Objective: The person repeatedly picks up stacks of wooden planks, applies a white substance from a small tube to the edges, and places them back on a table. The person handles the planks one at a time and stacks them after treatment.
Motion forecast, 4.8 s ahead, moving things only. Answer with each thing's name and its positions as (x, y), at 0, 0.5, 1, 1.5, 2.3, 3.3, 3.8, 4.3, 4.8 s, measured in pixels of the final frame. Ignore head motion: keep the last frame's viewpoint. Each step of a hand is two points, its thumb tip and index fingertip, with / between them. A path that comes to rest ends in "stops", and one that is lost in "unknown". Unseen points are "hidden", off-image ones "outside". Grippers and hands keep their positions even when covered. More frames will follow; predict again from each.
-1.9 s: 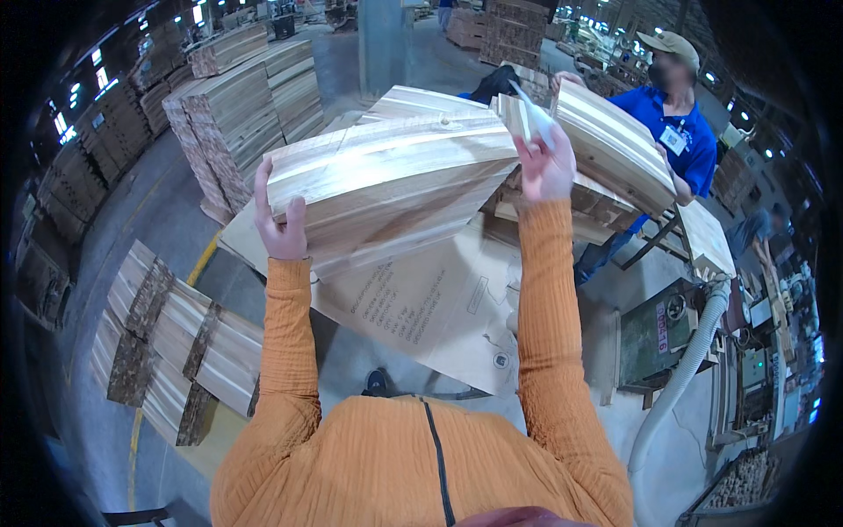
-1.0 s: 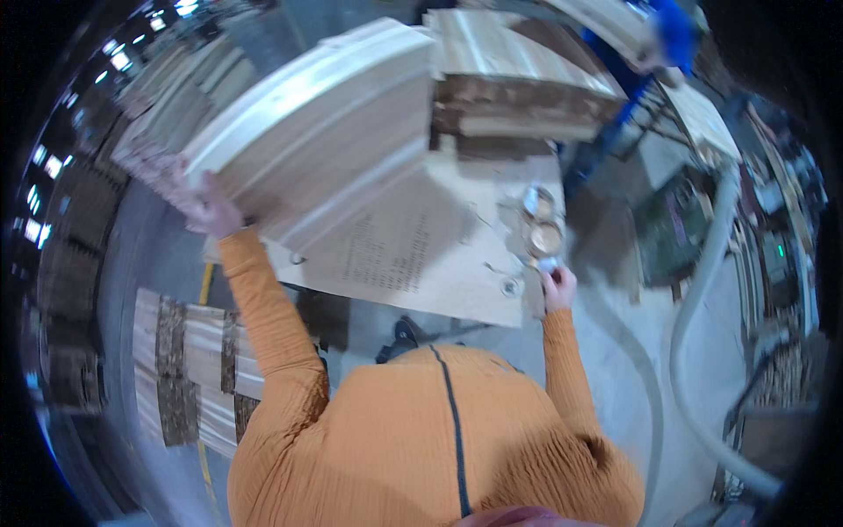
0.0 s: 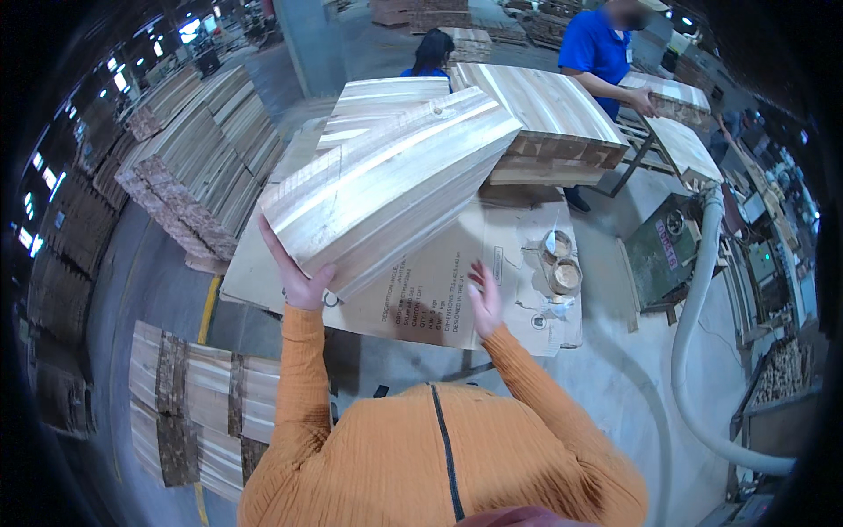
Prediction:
striped wooden plank block: (389, 184) (447, 249) (459, 274) (488, 269) (525, 248) (537, 100) (527, 75) stops
left hand: (337, 265)/(263, 217) (385, 331)/(328, 270) (322, 269)/(317, 257) (364, 262)/(381, 272) (411, 315)/(406, 268) (463, 84)/(450, 103) (425, 114)/(428, 118) (511, 169)/(492, 188) (503, 155)/(483, 172)
right hand: (469, 287)/(480, 262) (422, 263)/(424, 251) (454, 343)/(449, 337) (522, 331)/(515, 326) (586, 340)/(577, 336) (638, 126)/(641, 123) (628, 125)/(632, 123) (619, 166)/(603, 160) (611, 152)/(591, 149)

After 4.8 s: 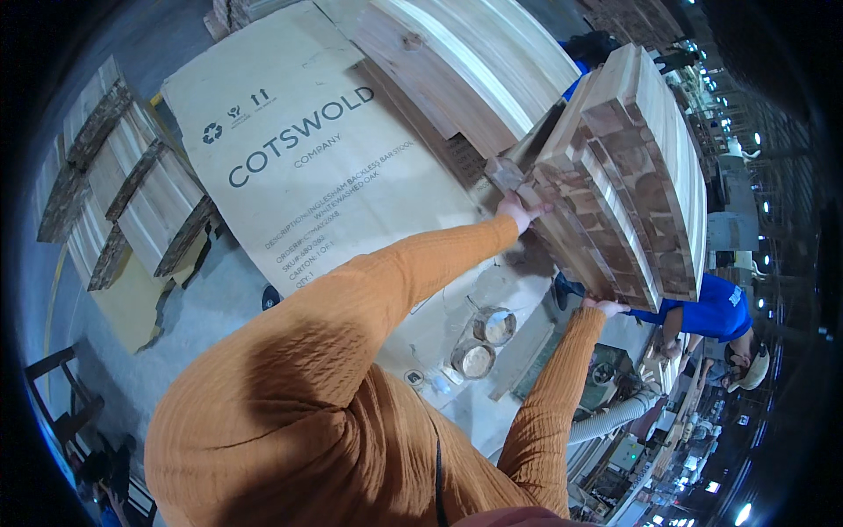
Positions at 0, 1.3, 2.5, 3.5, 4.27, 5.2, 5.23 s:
striped wooden plank block with a knot: (468, 69) (467, 43) (309, 407) (379, 320) (351, 241) outside outside
left hand: (553, 203)/(517, 190) (393, 12)/(394, 31) (141, 351)/(157, 299) (199, 238)/(145, 154) (188, 153)/(161, 87) (197, 285)/(135, 132) (200, 285)/(134, 133)
right hand: (633, 306)/(621, 280) (529, 158)/(516, 157) (470, 343)/(449, 321) (544, 359)/(543, 351) (482, 360)/(487, 354) (385, 160)/(403, 132) (364, 148)/(381, 122)

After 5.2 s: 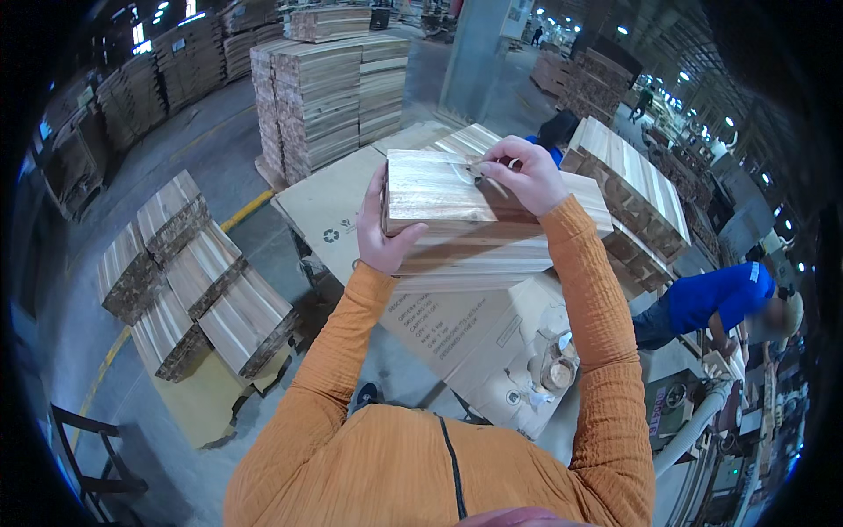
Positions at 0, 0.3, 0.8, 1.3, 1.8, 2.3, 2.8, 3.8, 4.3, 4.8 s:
striped wooden plank block with a knot: (474, 219) (472, 214) (472, 213) (473, 212) (473, 215) (477, 213) (472, 217) (481, 210) (476, 199) (474, 197)
small white glue bottle: (537, 395) (537, 395) (537, 395) (537, 395) (537, 395) (537, 395) (537, 395) (610, 289) (525, 130) (508, 138)
left hand: (425, 224)/(387, 165) (427, 222)/(386, 163) (429, 220)/(387, 161) (428, 216)/(387, 158) (425, 217)/(386, 160) (426, 211)/(389, 156) (383, 175)/(354, 154) (411, 200)/(378, 150) (412, 183)/(385, 143) (410, 183)/(384, 144)
right hand: (489, 171)/(490, 166) (477, 167)/(477, 162) (478, 164)/(482, 162) (470, 156)/(491, 159) (468, 155)/(489, 158) (476, 146)/(485, 147) (635, 353)/(634, 352) (600, 296)/(602, 292) (538, 118)/(539, 129) (521, 122)/(521, 133)

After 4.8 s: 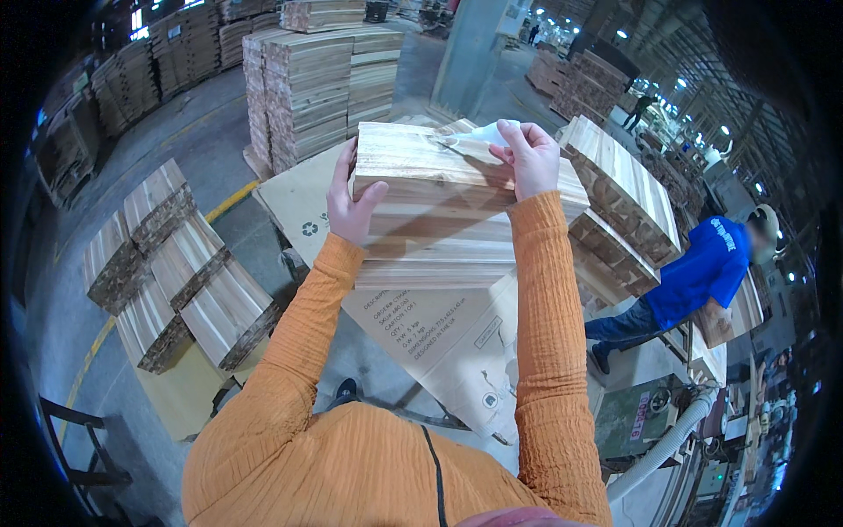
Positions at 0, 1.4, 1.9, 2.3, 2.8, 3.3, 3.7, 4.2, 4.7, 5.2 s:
small white glue bottle: (487, 136) (482, 135) (482, 136) (484, 137) (489, 138) (488, 138) (490, 134) (487, 134) (486, 135) (604, 193)
right hand: (503, 120)/(504, 132) (500, 120)/(500, 133) (499, 121)/(499, 134) (500, 121)/(500, 135) (504, 121)/(503, 133) (506, 121)/(505, 134) (509, 119)/(508, 133) (506, 120)/(506, 135) (504, 120)/(504, 136) (606, 206)/(597, 199)

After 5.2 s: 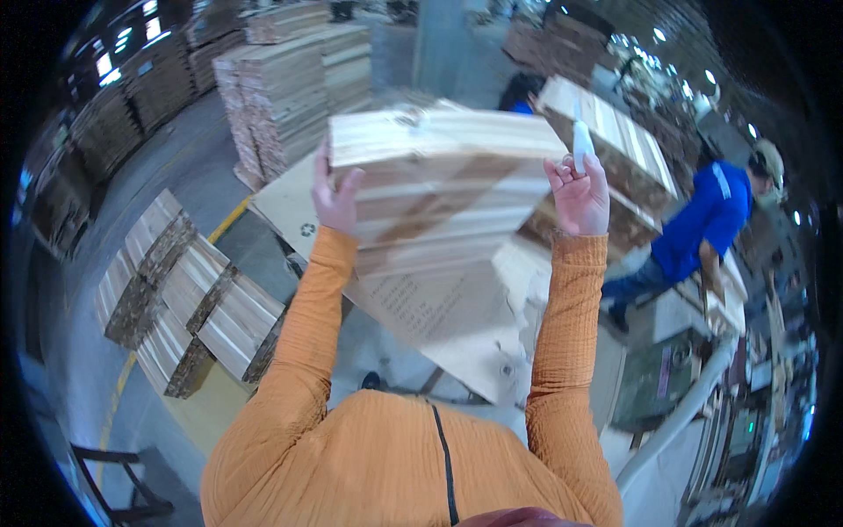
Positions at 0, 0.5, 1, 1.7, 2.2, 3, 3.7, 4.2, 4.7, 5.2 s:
striped wooden plank block with a knot: (441, 182) (434, 206) (438, 197) (446, 206) (441, 205) (433, 204) stops
small white glue bottle: (582, 145) (546, 359) (534, 379) (533, 364) stops
left hand: (356, 170)/(327, 140) (333, 175)/(311, 155) (335, 194)/(308, 170) (368, 227)/(327, 172) unknown
right hand: (586, 158)/(577, 152) (539, 368)/(544, 365) (526, 385)/(536, 384) (555, 333)/(559, 330) (550, 342)/(552, 337) (446, 128)/(446, 128) (437, 134)/(437, 135) stops

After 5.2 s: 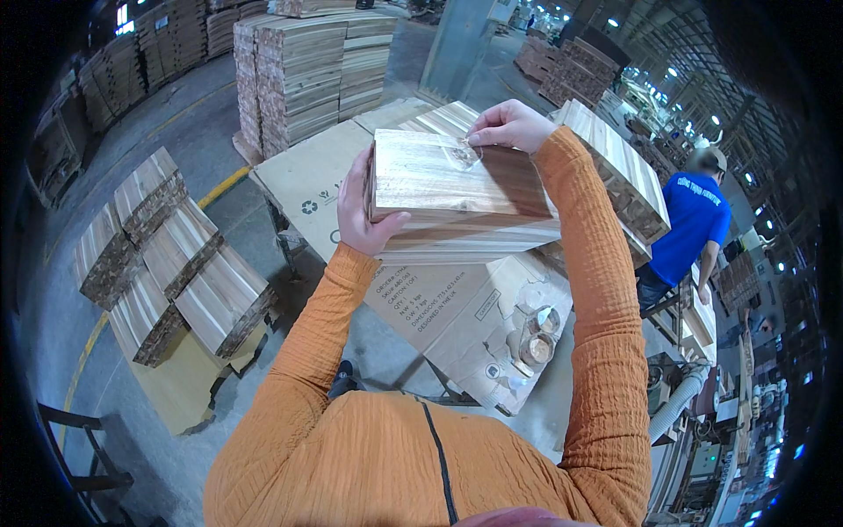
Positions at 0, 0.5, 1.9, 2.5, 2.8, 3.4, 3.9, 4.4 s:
left hand: (409, 212)/(370, 149) (409, 209)/(371, 147) (407, 207)/(371, 146) (405, 197)/(370, 141) (406, 197)/(370, 141) (403, 196)/(370, 141) (403, 193)/(370, 139) (367, 183)/(342, 146)
right hand: (470, 135)/(468, 140) (467, 133)/(466, 137) (471, 126)/(473, 134) (461, 139)/(462, 138) (473, 142)/(466, 137) (477, 166)/(468, 144) (483, 170)/(475, 141) (617, 360)/(618, 350)

